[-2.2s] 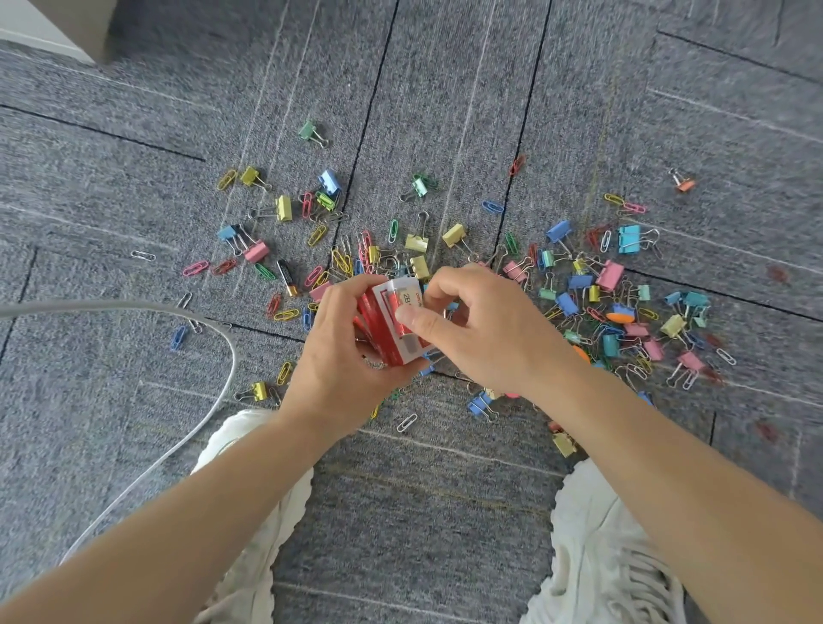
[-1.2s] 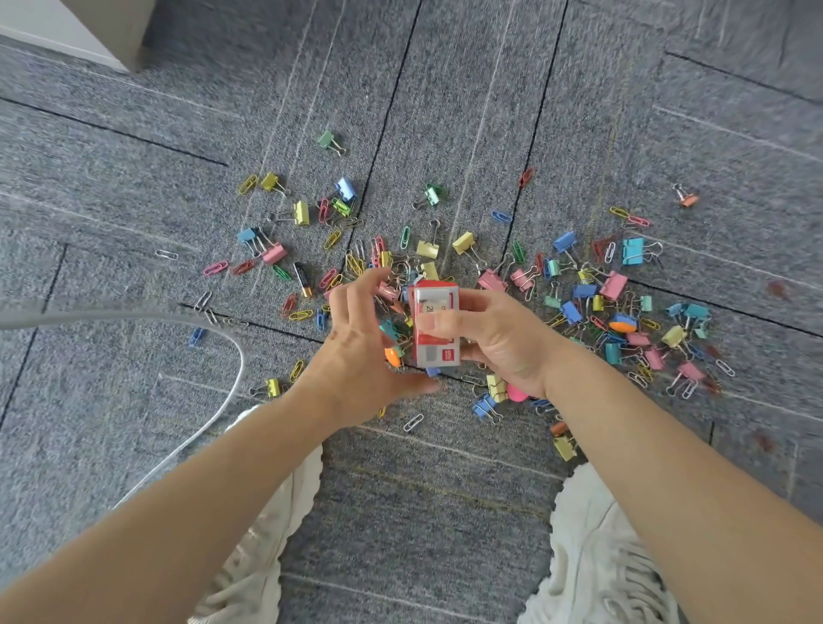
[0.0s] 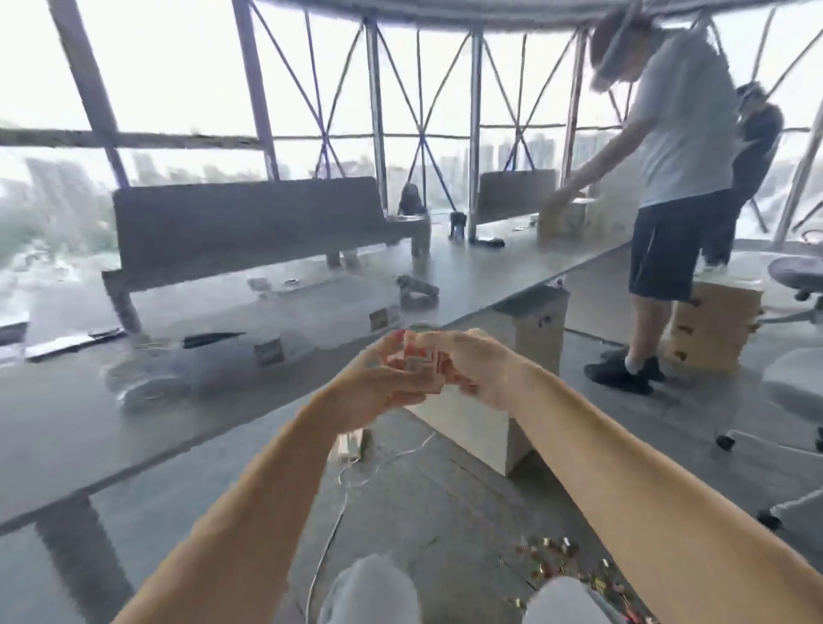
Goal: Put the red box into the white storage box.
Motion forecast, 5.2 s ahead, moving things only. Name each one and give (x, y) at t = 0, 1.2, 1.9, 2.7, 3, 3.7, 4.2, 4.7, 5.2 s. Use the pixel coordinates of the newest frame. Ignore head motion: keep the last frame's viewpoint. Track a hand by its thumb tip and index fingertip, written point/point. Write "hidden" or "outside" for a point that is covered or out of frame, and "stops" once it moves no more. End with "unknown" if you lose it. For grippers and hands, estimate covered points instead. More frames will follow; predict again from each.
stack of red boxes: (414, 363) (204, 278) (224, 297) (213, 307) (213, 305) (215, 299) (217, 303) (240, 325) (247, 340)
small red and white staple boxes: (423, 359) (208, 267) (235, 291) (225, 299) (230, 296) (237, 292) (257, 287) (262, 301) (267, 303)
left hand: (438, 393)/(439, 345) (238, 288)/(228, 271) (249, 311)/(240, 275) (231, 321)/(221, 299) (232, 317)/(222, 298) (233, 309)/(233, 307) (235, 316)/(229, 313) (254, 331)/(253, 334) (258, 329)/(245, 351)
right hand: (406, 336)/(415, 359) (190, 269)/(217, 270) (226, 306)/(227, 286) (216, 298)/(216, 294) (221, 300)/(220, 289) (234, 281)/(238, 287) (252, 271)/(255, 279) (253, 285)/(260, 292) (257, 289)/(264, 293)

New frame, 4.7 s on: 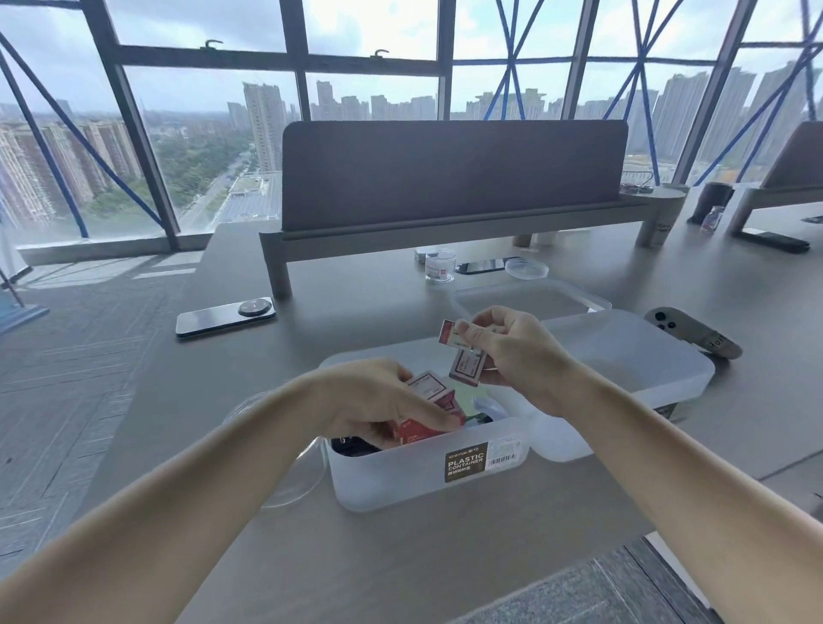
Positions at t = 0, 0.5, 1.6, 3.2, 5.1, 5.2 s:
stack of red boxes: (428, 405) (433, 428) (433, 425) (432, 423) (425, 425) (425, 425)
small red and white staple boxes: (464, 355) (473, 361) (471, 365) (456, 356) (422, 408) (422, 408)
left hand: (454, 436)/(444, 421) (456, 423)/(423, 439) (437, 431)/(437, 382) (423, 420)/(422, 402) (394, 426)/(389, 432) (393, 428)/(390, 434)
right hand: (455, 324)/(463, 336) (461, 332)/(471, 341) (458, 334)/(469, 344) (457, 344)/(466, 354) (476, 406)/(476, 416) (464, 405)/(461, 423)

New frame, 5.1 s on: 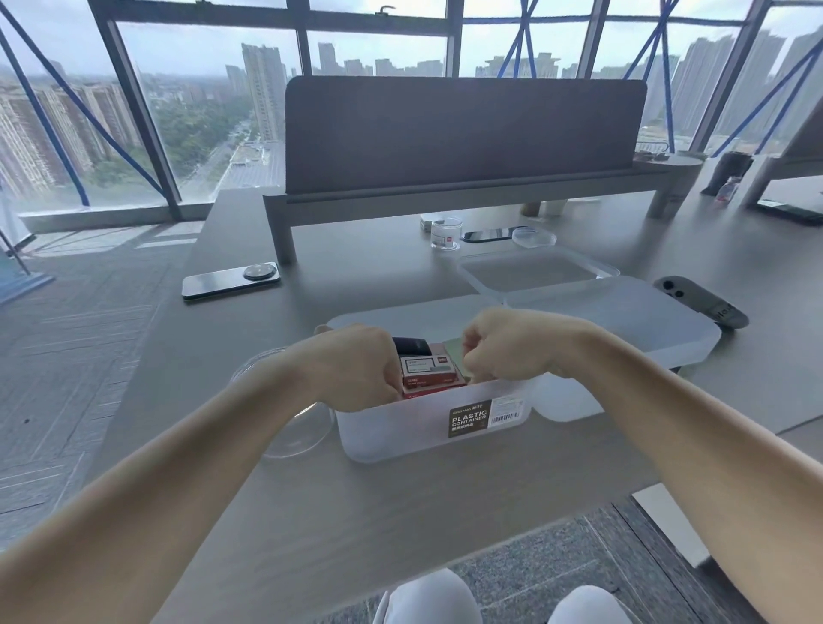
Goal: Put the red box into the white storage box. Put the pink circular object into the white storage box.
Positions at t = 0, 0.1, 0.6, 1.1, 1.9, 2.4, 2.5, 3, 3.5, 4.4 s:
left hand: (399, 383)/(394, 389) (398, 385)/(395, 391) (406, 359)/(403, 374) outside outside outside outside outside outside outside
right hand: (480, 365)/(480, 374) (469, 363)/(465, 379) (462, 351)/(468, 366) outside outside outside outside outside outside outside

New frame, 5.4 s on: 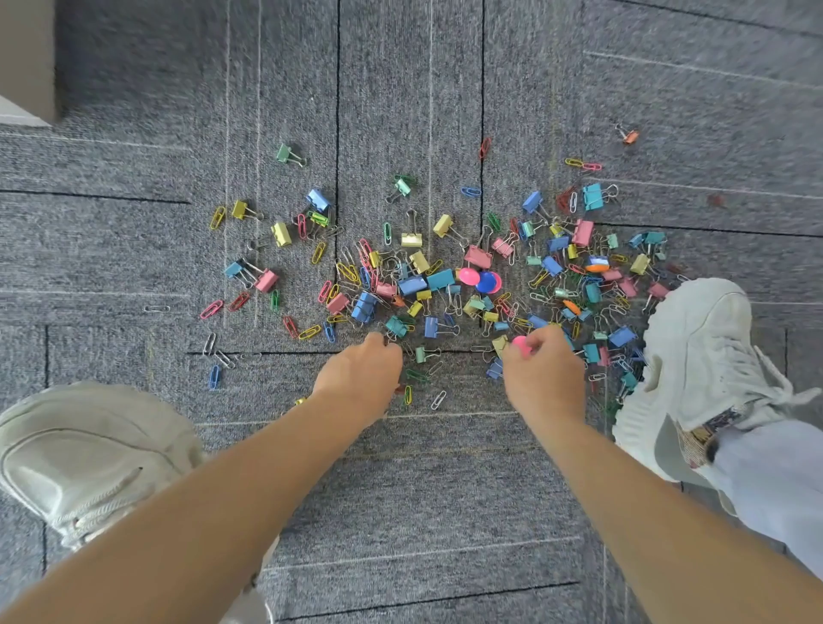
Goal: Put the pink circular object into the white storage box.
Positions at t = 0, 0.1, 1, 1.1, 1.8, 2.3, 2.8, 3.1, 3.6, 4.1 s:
pink round magnet: (522, 345) (521, 344) hidden hidden (554, 330) (550, 330) (597, 335) (620, 374) hidden hidden
pink round magnet: (468, 277) (468, 277) (468, 277) (468, 277) (467, 282) (486, 286) (517, 291) (507, 418) hidden hidden
left hand: (386, 380)/(383, 359) (386, 390)/(385, 359) (433, 356)/(429, 359) (440, 344)/(423, 358) (460, 268)/(458, 266) (476, 264)/(494, 257) (546, 248)/(533, 298) outside unknown
right hand: (517, 339)/(523, 345) (524, 335)/(537, 340) (502, 343)/(518, 339) (503, 347)/(517, 340) (544, 325)/(559, 330) (543, 302)/(543, 308) (600, 279)/(585, 312) (796, 275)/(701, 330) unknown

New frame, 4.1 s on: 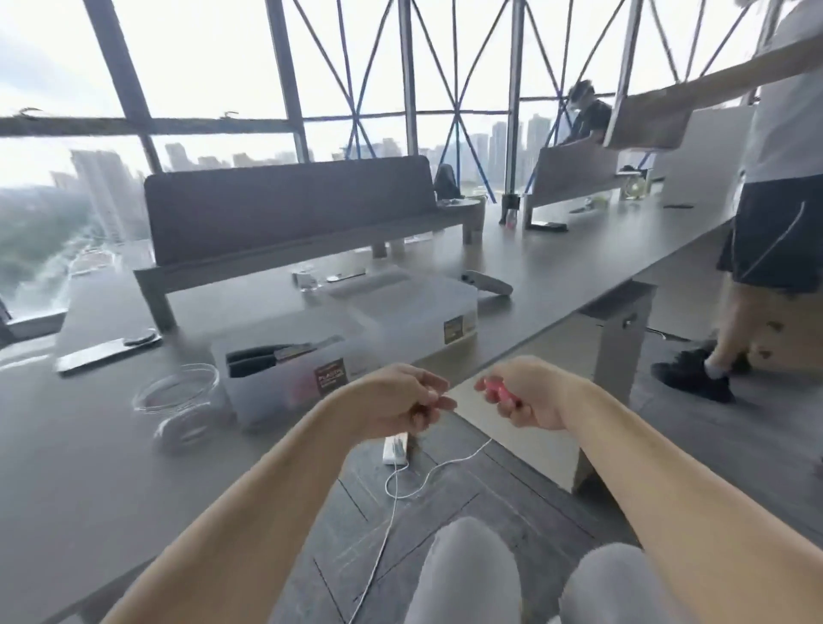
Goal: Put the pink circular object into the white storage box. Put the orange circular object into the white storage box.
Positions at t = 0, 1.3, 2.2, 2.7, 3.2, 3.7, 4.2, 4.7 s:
pink round magnet: (504, 395) (333, 352) (333, 352) hidden hidden hidden hidden hidden
pink round magnet: (494, 385) (327, 347) hidden hidden hidden hidden hidden hidden
left hand: (430, 405)/(445, 395) (291, 332)/(320, 318) (262, 361)/(264, 352) (564, 433)/(555, 434) (712, 606)/(697, 604) outside outside outside
right hand: (488, 386)/(479, 394) (333, 321)/(326, 323) (292, 331)/(293, 339) (579, 438)/(580, 453) outside outside outside outside

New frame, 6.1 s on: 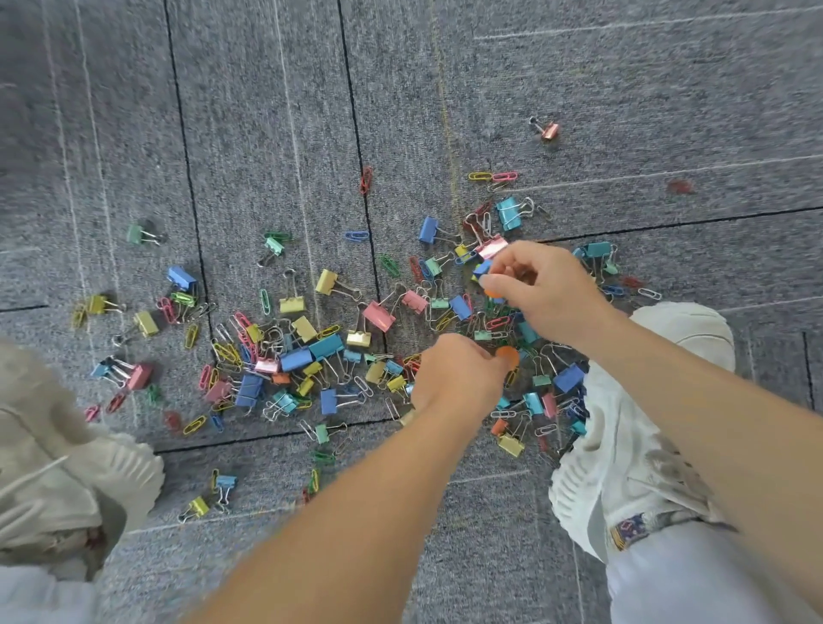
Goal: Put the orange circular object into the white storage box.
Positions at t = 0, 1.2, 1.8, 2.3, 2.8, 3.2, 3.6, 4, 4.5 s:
orange round magnet: (507, 358) (509, 322) hidden hidden hidden hidden hidden hidden hidden
orange and blue round magnet: (490, 282) hidden (543, 298) (558, 284) hidden hidden hidden hidden hidden
left hand: (517, 344)/(499, 380) (520, 315)/(507, 335) (504, 272)/(495, 281) (446, 302)/(460, 300) (292, 550)/(302, 510) unknown
right hand: (481, 277)/(490, 283) (518, 290)/(511, 311) (511, 284)/(494, 277) (521, 272)/(524, 289) outside unknown

